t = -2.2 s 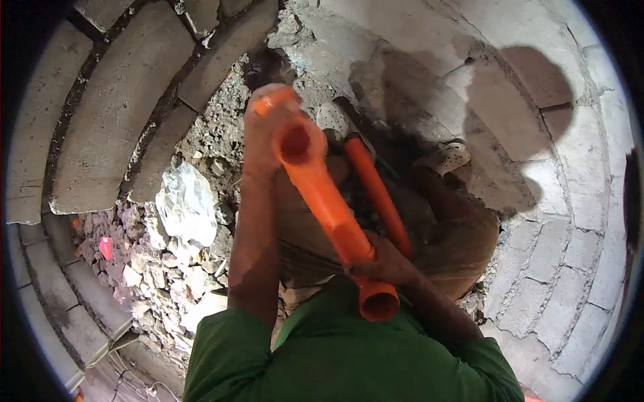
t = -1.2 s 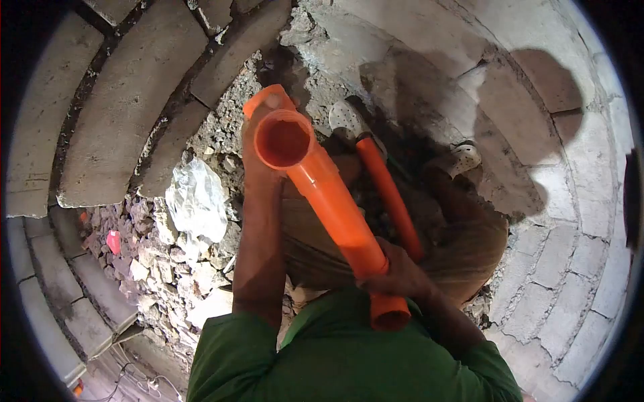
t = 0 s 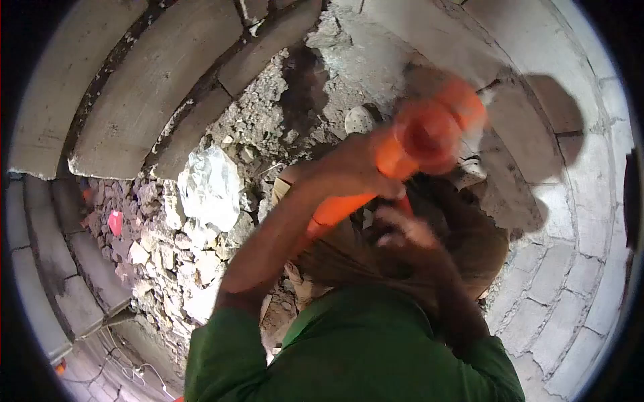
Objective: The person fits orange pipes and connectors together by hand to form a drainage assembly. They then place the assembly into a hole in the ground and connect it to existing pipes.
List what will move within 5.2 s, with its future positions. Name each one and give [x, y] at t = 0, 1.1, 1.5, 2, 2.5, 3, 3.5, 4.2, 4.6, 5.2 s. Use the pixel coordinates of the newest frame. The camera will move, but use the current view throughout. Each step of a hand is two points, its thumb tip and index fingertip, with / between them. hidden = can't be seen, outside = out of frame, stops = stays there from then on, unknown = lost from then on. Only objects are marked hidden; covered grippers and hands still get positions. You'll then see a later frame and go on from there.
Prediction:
orange pipe with elbow end: [344, 199] [226, 138] [220, 134] [241, 149] [288, 191] [287, 196] [288, 183] [252, 151] [281, 175] [291, 165]
orange tee pipe fitting: [431, 131] [307, 200] [298, 206] [349, 191] [368, 196] [361, 204] [361, 228] [341, 190] [356, 200] [375, 207]
left hand: [402, 184]/[400, 143] [247, 135]/[254, 136] [240, 132]/[254, 134] [155, 122]/[186, 96] [237, 135]/[224, 134] [226, 144]/[226, 145] [255, 144]/[252, 144] [180, 94]/[195, 80] [227, 108]/[231, 108] [232, 114]/[227, 105]
right hand: [381, 242]/[377, 220] [300, 229]/[314, 191] [292, 228]/[300, 181] [344, 221]/[342, 175] [357, 215]/[363, 180] [343, 224]/[363, 189] [343, 252]/[350, 221] [323, 216]/[328, 174] [342, 224]/[346, 187] [355, 229]/[367, 194]

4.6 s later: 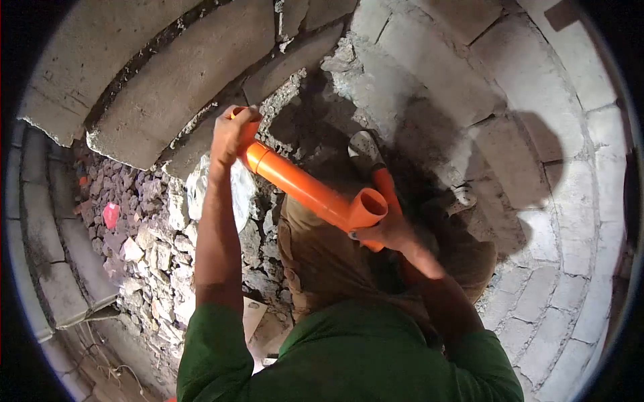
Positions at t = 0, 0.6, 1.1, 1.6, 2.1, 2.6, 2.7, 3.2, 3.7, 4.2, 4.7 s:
orange pipe with elbow end: [300, 186] [313, 177] [286, 140] [290, 138] [303, 182] [307, 182] [308, 183] [303, 133] [300, 131] [307, 139] [325, 176]
orange tee pipe fitting: [366, 214] [385, 220] [346, 189] [361, 178] [370, 191] [371, 195] [371, 200] [360, 171] [356, 169] [366, 168] [389, 212]
left hand: [255, 116]/[256, 117] [263, 122]/[255, 113] [245, 83]/[248, 84] [226, 82]/[240, 79] [257, 129]/[245, 129] [255, 129]/[248, 127] [260, 126]/[248, 122] [268, 86]/[265, 84] [264, 88]/[260, 84] [263, 100]/[266, 98] [287, 116]/[273, 114]
right hand: [354, 235]/[357, 202] [366, 239]/[377, 209] [333, 202]/[339, 182] [350, 195]/[355, 164] [365, 210]/[366, 178] [361, 212]/[372, 179] [362, 218]/[371, 183] [353, 189]/[367, 162] [342, 181]/[355, 158] [354, 187]/[360, 158] [376, 229]/[388, 203]

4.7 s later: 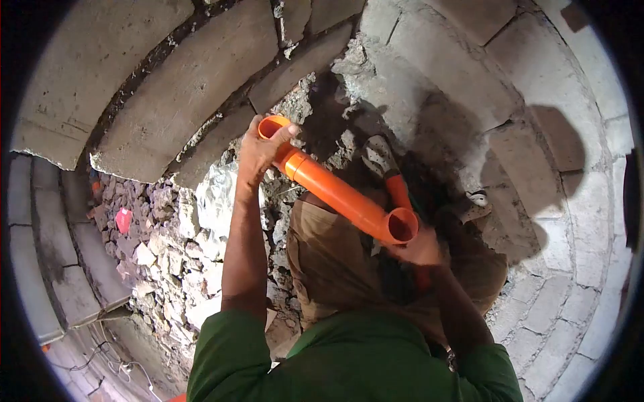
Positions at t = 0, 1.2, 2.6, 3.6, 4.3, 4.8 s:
orange pipe with elbow end: [332, 191] [302, 191] [362, 153] [347, 112] [339, 112] [339, 111]
orange tee pipe fitting: [399, 227] [336, 241] [410, 191] [384, 138] [373, 138] [374, 137]
left hand: [292, 128]/[279, 125] [267, 134]/[279, 135] [335, 119]/[337, 115] [355, 111]/[352, 112] [345, 110]/[344, 112] [352, 112]/[346, 112]
right hand: [384, 245]/[398, 217] [330, 267]/[349, 223] [400, 209]/[407, 189] [497, 259]/[507, 257] stops

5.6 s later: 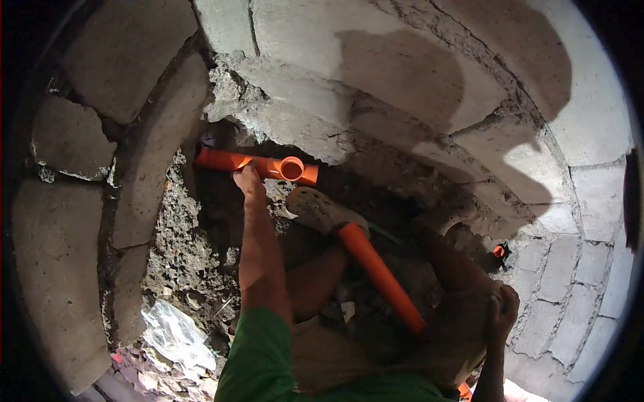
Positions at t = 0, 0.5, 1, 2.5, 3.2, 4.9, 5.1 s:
orange pipe with elbow end: [240, 163] [241, 162] [242, 164] [258, 175] [253, 159] [217, 136] [214, 135]
orange tee pipe fitting: [293, 170] [294, 177] [296, 176] [311, 185] [297, 170] [247, 151] [244, 148]
left hand: [253, 160]/[249, 155] [254, 162]/[247, 158] [255, 164]/[250, 164] [272, 210]/[278, 187] [272, 155]/[282, 155] [243, 151]/[238, 137] [244, 156]/[234, 145]

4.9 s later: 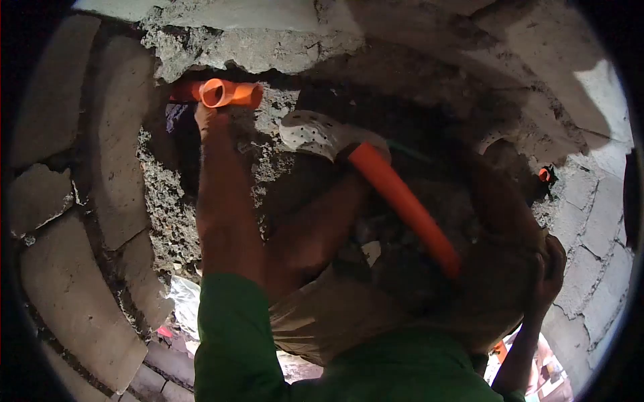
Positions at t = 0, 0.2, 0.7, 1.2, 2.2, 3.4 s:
orange tee pipe fitting: [225, 93] [221, 92] [223, 97] [199, 87] [197, 90] [177, 114]
left hand: [222, 95]/[212, 83] [224, 100]/[210, 92] [231, 88]/[231, 94] [212, 77]/[213, 80] [204, 84]/[211, 85] [219, 366]/[219, 374]

